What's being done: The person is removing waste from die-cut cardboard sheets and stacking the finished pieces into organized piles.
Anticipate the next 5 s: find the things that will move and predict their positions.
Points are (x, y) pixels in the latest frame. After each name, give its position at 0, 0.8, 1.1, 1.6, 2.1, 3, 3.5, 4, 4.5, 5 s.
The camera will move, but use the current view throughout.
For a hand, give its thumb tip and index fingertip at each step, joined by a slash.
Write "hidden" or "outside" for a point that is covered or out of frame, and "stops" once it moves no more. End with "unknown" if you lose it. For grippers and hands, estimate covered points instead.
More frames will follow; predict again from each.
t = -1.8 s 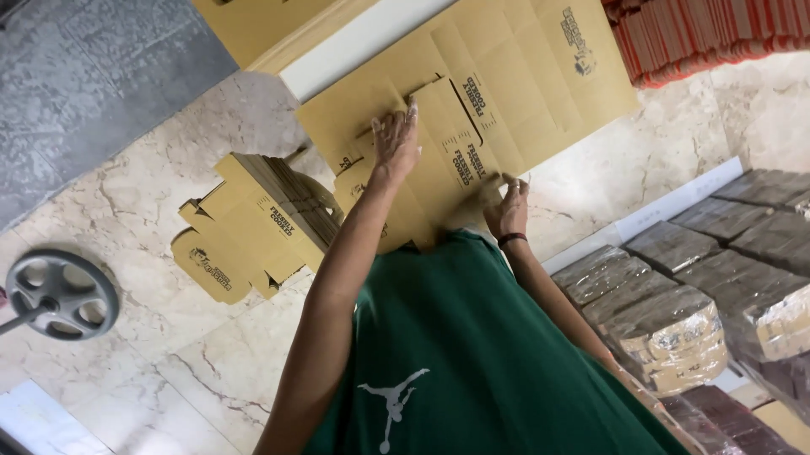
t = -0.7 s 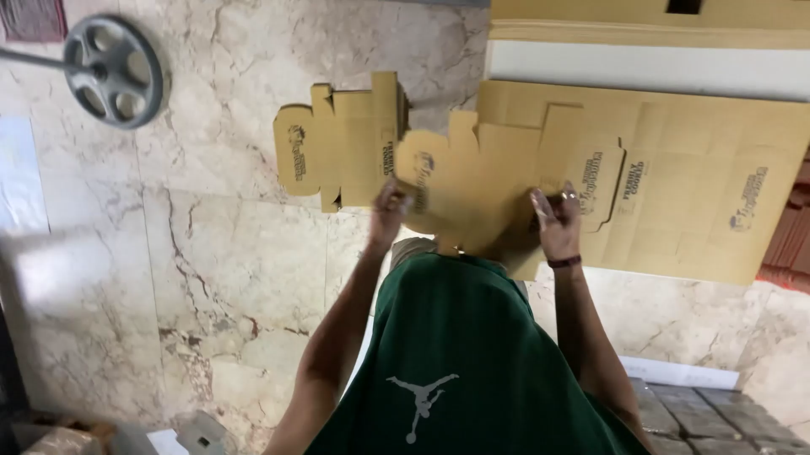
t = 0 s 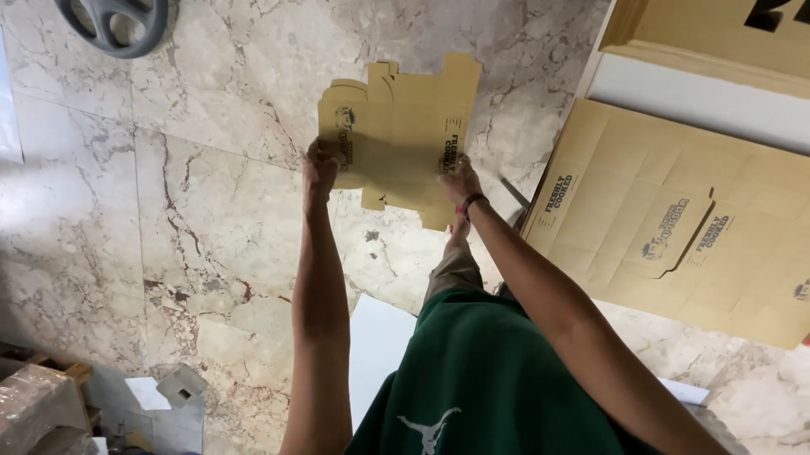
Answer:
bunch of large printed cardboard sheets: (690, 227) (690, 227) (690, 227) (690, 227) (669, 221) (673, 225) (704, 232) (693, 234) (700, 237) (723, 252)
left hand: (341, 159)/(327, 133) (440, 234)/(426, 227) (440, 231)/(429, 229) (522, 262)/(516, 242) (586, 142)/(591, 108) (583, 133)/(592, 106) (615, 134)/(604, 128) (547, 204)/(554, 186) (567, 259)/(564, 239) (631, 307)/(613, 265)
right hand: (437, 173)/(452, 157) (450, 69)/(459, 59) (455, 72)/(459, 50) (783, 300)/(805, 302) (763, 308)/(771, 310) (767, 320)/(777, 316) (717, 317)/(754, 308) (698, 319)/(718, 307) (690, 316)/(716, 303) (678, 329)/(709, 308)

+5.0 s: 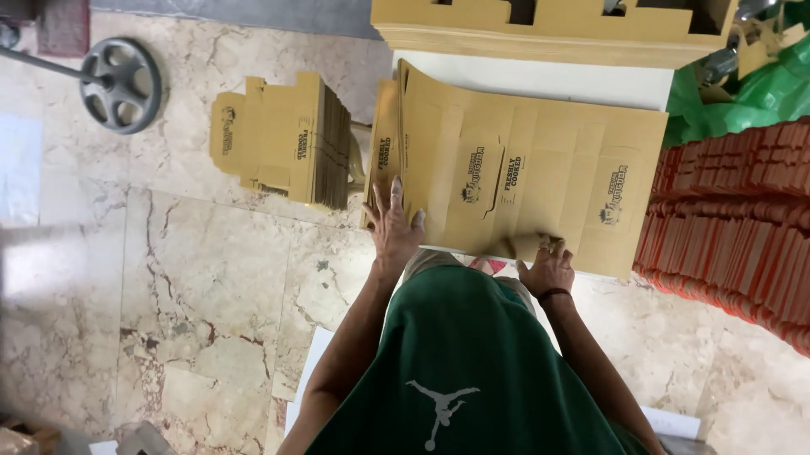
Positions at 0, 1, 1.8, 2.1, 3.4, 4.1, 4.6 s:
bunch of large printed cardboard sheets: (509, 174) (495, 175) (456, 162) (462, 159) (482, 157) (517, 162) (518, 180)
left hand: (422, 215)/(396, 179) (388, 205)/(362, 177) (424, 206)/(422, 205) (416, 203)/(415, 199) (358, 186)/(381, 190) (395, 201)/(405, 178) (349, 202)/(348, 191)
right hand: (517, 265)/(544, 244) (523, 264)/(546, 243) (486, 238)/(467, 260) (469, 223)/(450, 251) (482, 234)/(472, 229) (609, 254)/(586, 258) (641, 262)/(655, 257)

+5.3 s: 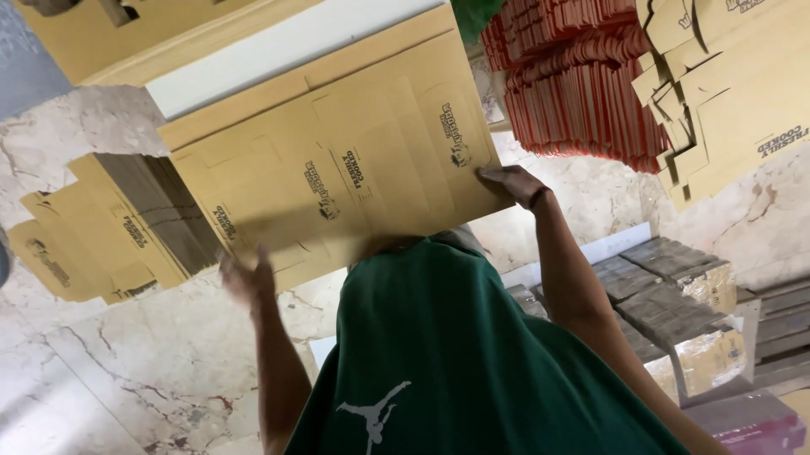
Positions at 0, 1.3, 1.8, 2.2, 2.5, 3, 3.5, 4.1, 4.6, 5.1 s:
bunch of large printed cardboard sheets: (342, 164) (339, 153) (342, 168) (344, 159) (348, 179) (354, 172) (361, 171) (368, 170) (355, 174) (366, 169)
left hand: (272, 236)/(236, 246) (442, 168)/(439, 113) (430, 166)/(439, 125) (366, 122)/(344, 81) (318, 118)/(301, 91) (367, 187)/(420, 172) (375, 201)/(425, 170) (401, 214)/(431, 187) (410, 198)/(436, 174) (429, 186)/(459, 135)
right hand: (479, 172)/(482, 171) (459, 77)/(462, 97) (418, 68)/(431, 89) (524, 173)/(517, 178) (402, 235)/(400, 235) (377, 243)/(372, 241) (395, 238)/(390, 250) (418, 230)/(414, 234) (430, 215)/(427, 211) (442, 204)/(439, 223)

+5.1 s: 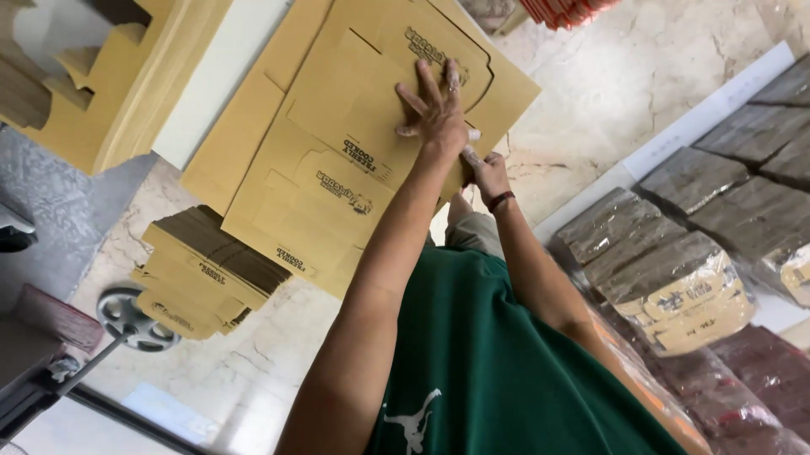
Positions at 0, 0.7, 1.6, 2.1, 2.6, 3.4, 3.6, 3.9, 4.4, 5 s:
bunch of large printed cardboard sheets: (367, 145) (370, 143) (369, 133) (370, 153) (366, 168) (352, 203) (343, 221) stops
left hand: (440, 133)/(450, 59) (426, 123)/(451, 63) (430, 126)/(443, 76) (261, 192)/(240, 177) (261, 209)/(249, 191) (326, 269)/(362, 244) (332, 270)/(362, 244) (321, 295)/(335, 285) (309, 294)/(320, 286) (319, 296)/(330, 290)
right hand: (462, 146)/(468, 169) (461, 134)/(465, 153) (482, 142)/(474, 157) (379, 266)/(390, 257) (372, 286)/(380, 285) (369, 302)/(381, 305) (361, 316)/(375, 324) (367, 312)/(378, 318) (354, 325)/(362, 306) (364, 325)/(362, 306)

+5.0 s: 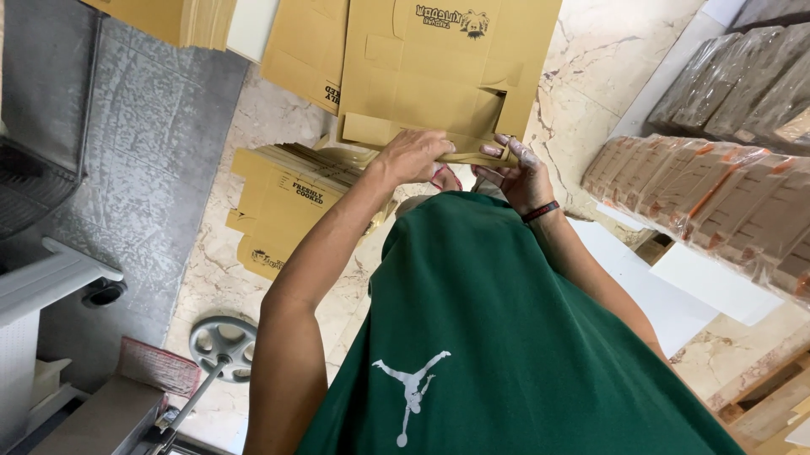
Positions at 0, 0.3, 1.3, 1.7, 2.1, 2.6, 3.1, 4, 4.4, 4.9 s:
bunch of large printed cardboard sheets: (449, 32) (451, 31) (448, 27) (446, 30) (449, 41) (447, 43) (450, 44) (454, 13) outside outside
left hand: (433, 167)/(444, 157) (434, 165)/(442, 156) (451, 162)/(459, 139) (416, 142)/(428, 105) (440, 164)/(446, 148) (425, 164)/(444, 161) (428, 147)/(437, 142) (458, 180)/(462, 162) (479, 90)/(474, 52) (472, 63)/outside
right hand: (511, 140)/(495, 135) (496, 158)/(489, 139) (493, 157)/(487, 140) (497, 147)/(498, 142) (499, 149)/(497, 143) (498, 150)/(484, 137) (478, 163)/(482, 135) (531, 126)/(488, 146) (510, 89)/(501, 107) (488, 90)/(510, 118)

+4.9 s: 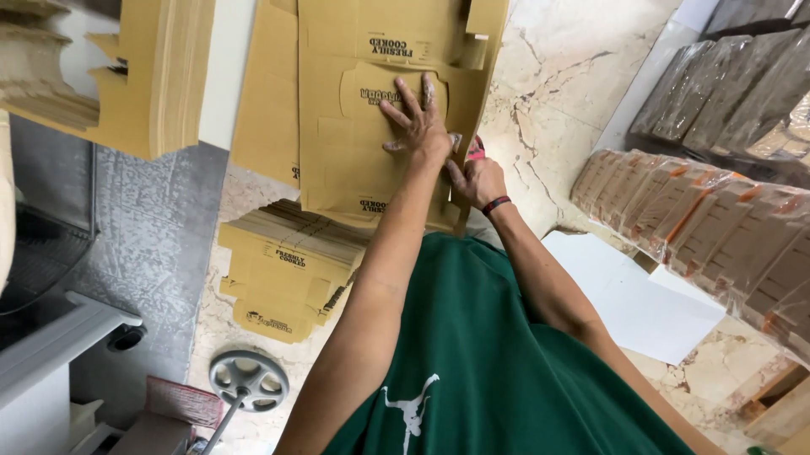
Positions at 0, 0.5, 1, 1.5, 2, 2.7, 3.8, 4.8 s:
bunch of large printed cardboard sheets: (396, 66) (399, 65) (401, 64) (395, 45) (423, 50) (464, 63) (376, 40) (379, 74)
left hand: (427, 140)/(425, 70) (415, 138)/(433, 76) (431, 144)/(436, 89) (431, 152)/(439, 115) (348, 9)/(310, 1) (364, 55)/(375, 55) (432, 127)/(440, 125) (412, 81)/(366, 85)
right hand: (448, 158)/(472, 181) (456, 145)/(449, 147) (443, 142)/(451, 159) (450, 91)/(454, 103) (478, 50)/(488, 56) (561, 68)/(563, 67) outside outside

